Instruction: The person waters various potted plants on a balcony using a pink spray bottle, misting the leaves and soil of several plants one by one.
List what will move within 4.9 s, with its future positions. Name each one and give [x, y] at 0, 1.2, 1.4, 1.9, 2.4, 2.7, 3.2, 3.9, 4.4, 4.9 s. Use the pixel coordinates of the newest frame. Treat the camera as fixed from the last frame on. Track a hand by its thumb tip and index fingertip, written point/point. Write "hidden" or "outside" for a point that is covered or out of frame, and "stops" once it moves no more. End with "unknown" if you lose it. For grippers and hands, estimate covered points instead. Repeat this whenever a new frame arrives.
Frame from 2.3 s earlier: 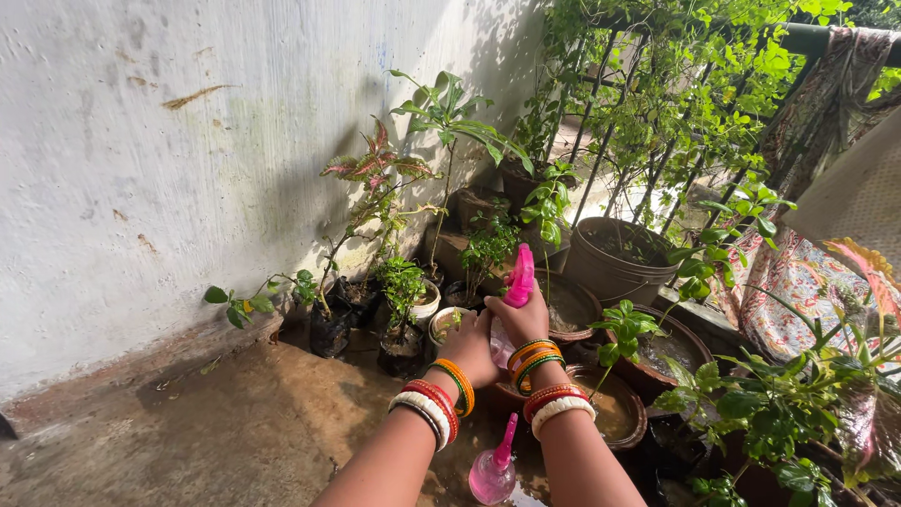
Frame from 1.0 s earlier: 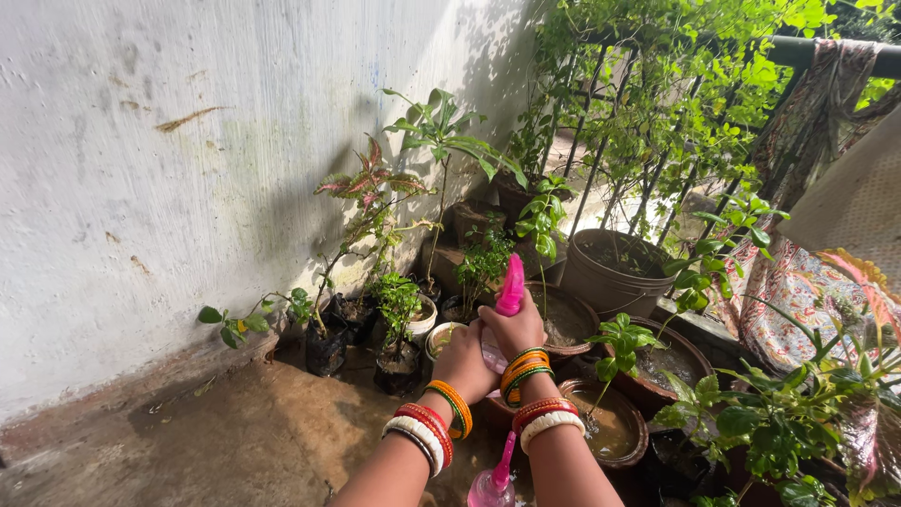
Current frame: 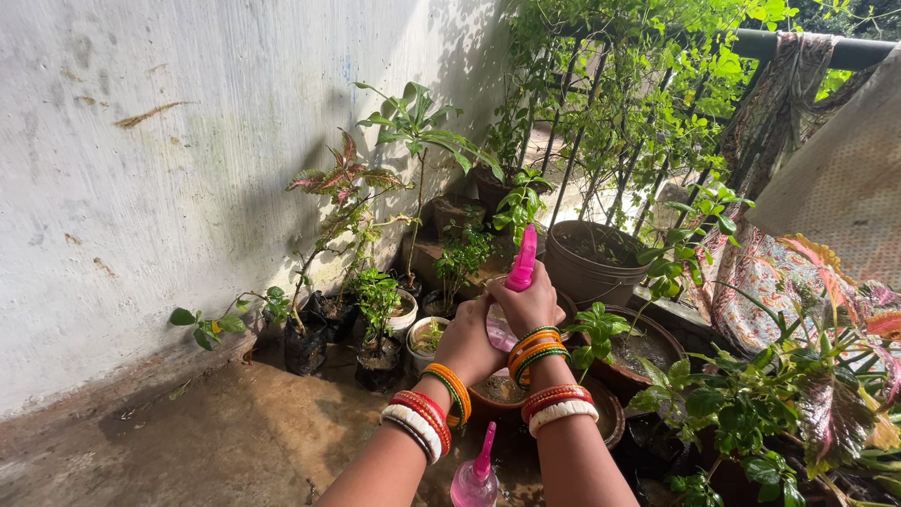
left hand: [519, 347]/[490, 292] [517, 346]/[492, 298] [516, 348]/[491, 298] [515, 348]/[489, 299] [516, 352]/[490, 301] [516, 351]/[491, 300] [512, 346]/[489, 301] [507, 365]/[487, 310] [503, 342]/[487, 300] [518, 346]/[498, 306]

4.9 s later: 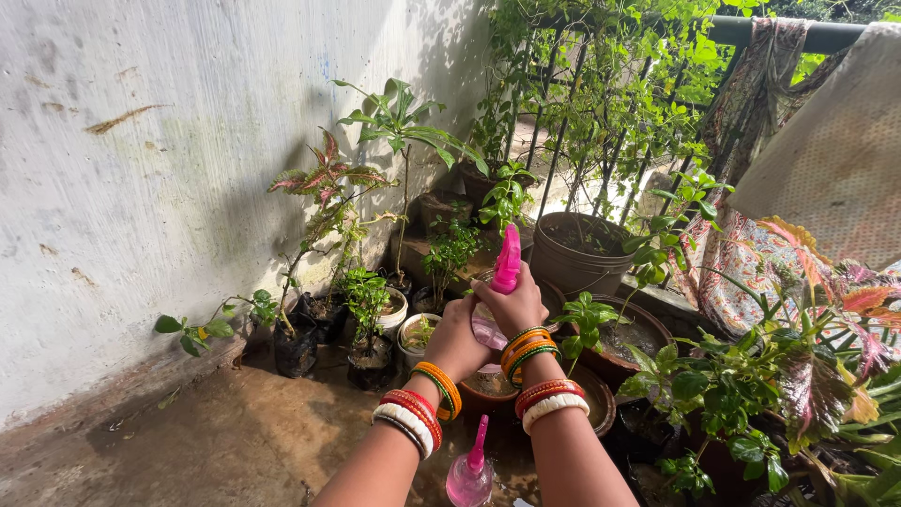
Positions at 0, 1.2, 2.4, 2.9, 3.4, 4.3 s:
pink spray bottle: [498, 292] [467, 366] [468, 362] [466, 359] [462, 354] [554, 431]
left hand: [503, 336]/[483, 297] [462, 393]/[455, 359] [464, 390]/[455, 356] [464, 389]/[453, 350] [458, 389]/[446, 350] [541, 474]/[518, 400]
right hand: [475, 284]/[503, 267] [449, 345]/[468, 340] [451, 342]/[471, 334] [451, 339]/[471, 329] [446, 335]/[466, 325] [548, 404]/[572, 392]

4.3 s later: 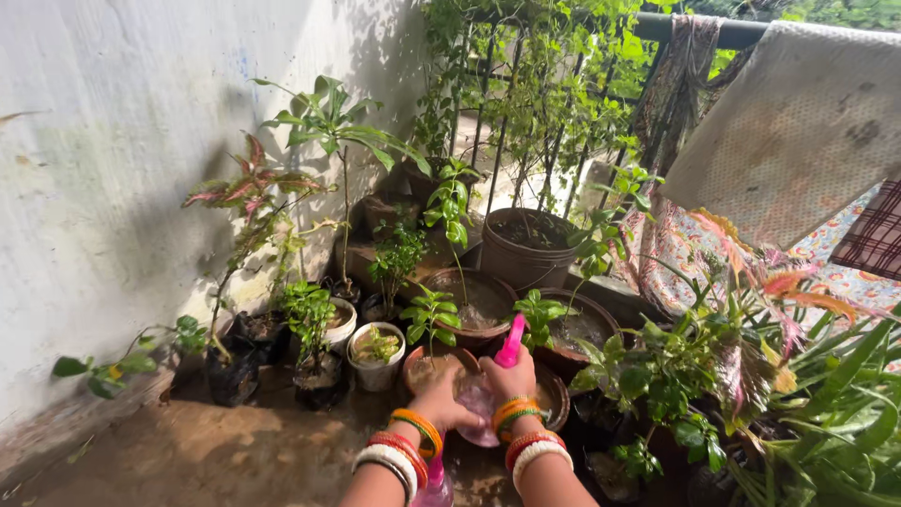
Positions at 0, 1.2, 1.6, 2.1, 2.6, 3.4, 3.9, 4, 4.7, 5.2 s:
pink spray bottle: [491, 384] [491, 349] [496, 351] [496, 345] [499, 336] [497, 340] [497, 340] [499, 342] [542, 285] [561, 282]
left hand: [480, 424]/[458, 361] [489, 386]/[500, 343] [496, 388]/[504, 349] [497, 382]/[496, 332] [495, 361]/[494, 344] [496, 352]/[501, 343] [494, 348]/[498, 342] [496, 350]/[499, 343] [543, 296]/[530, 279] [560, 287]/[549, 279]
right hand: [485, 361]/[507, 348] [482, 331]/[500, 325] [485, 333]/[505, 321] [480, 328]/[500, 314] [487, 324]/[509, 310] [482, 317]/[502, 301] [481, 314]/[499, 303] [485, 318]/[503, 310] [519, 265]/[534, 251] [549, 260]/[574, 251]

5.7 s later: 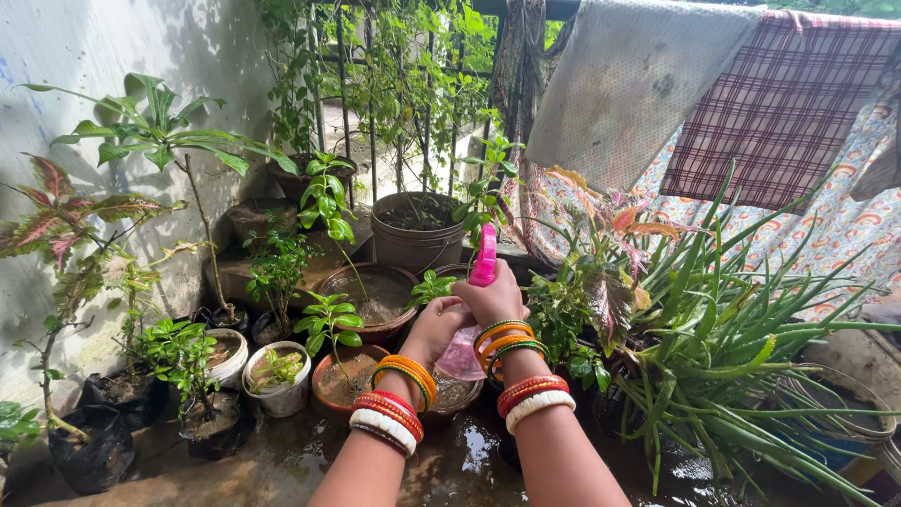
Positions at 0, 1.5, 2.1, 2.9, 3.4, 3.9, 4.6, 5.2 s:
pink spray bottle: [472, 307] [455, 358] [434, 376] stops
left hand: [471, 308]/[473, 305] [456, 365]/[454, 372] [440, 380]/[435, 389] [436, 383]/[434, 390] [436, 382]/[436, 394] [436, 379]/[431, 383] stops
right hand: [456, 287]/[481, 274] [441, 343]/[464, 325] [420, 362]/[440, 341] [415, 363]/[433, 339] stops

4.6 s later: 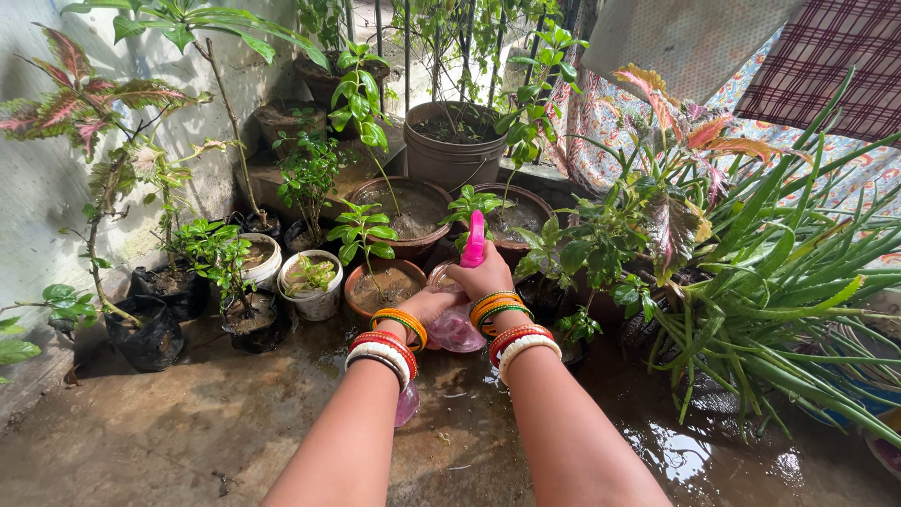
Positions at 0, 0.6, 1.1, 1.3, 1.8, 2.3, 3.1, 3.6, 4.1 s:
pink spray bottle: [463, 286] [464, 287] [466, 287] [465, 287] [461, 284] [467, 269] [611, 294] [613, 269] [608, 273]
left hand: [467, 292]/[466, 300] [468, 293]/[465, 301] [470, 295]/[460, 297] [470, 295]/[463, 304] [463, 296]/[447, 293] [465, 279]/[467, 282] [626, 329]/[591, 292] [615, 312]/[585, 257] [606, 311]/[584, 263]
right hand: [448, 271]/[469, 252] [447, 270]/[470, 250] [448, 272]/[472, 253] [448, 271]/[469, 251] [443, 267]/[465, 250] [444, 253]/[468, 229] [592, 262]/[611, 257] [599, 241]/[619, 232] [596, 251]/[617, 244]

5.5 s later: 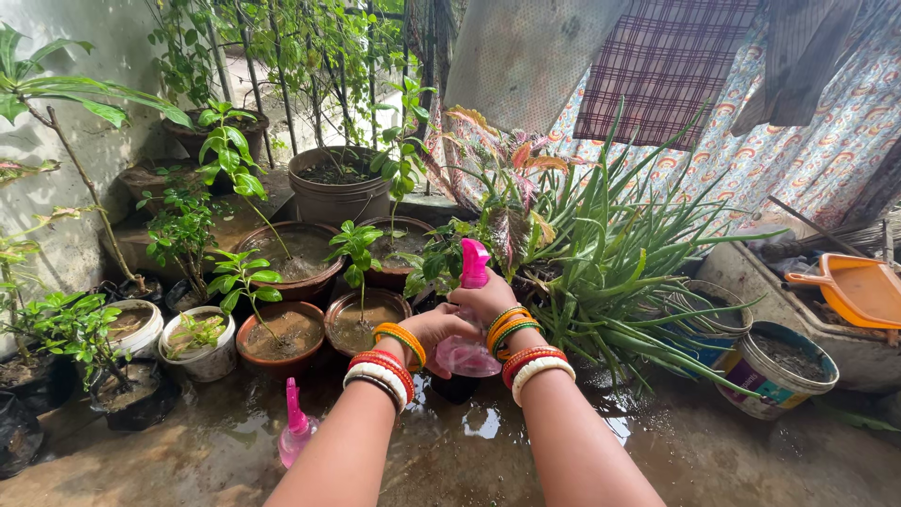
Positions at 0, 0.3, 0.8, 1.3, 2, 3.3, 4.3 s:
pink spray bottle: [470, 313] [479, 282] [500, 266] [497, 270] [485, 270] stops
left hand: [479, 339]/[469, 314] [487, 309]/[475, 279] [511, 303]/[485, 260] [506, 305]/[483, 264] [495, 304]/[473, 264] stops
right hand: [453, 297]/[463, 284] [462, 262]/[479, 255] [485, 245]/[507, 240] [482, 252]/[506, 245] [469, 252]/[494, 244] stops

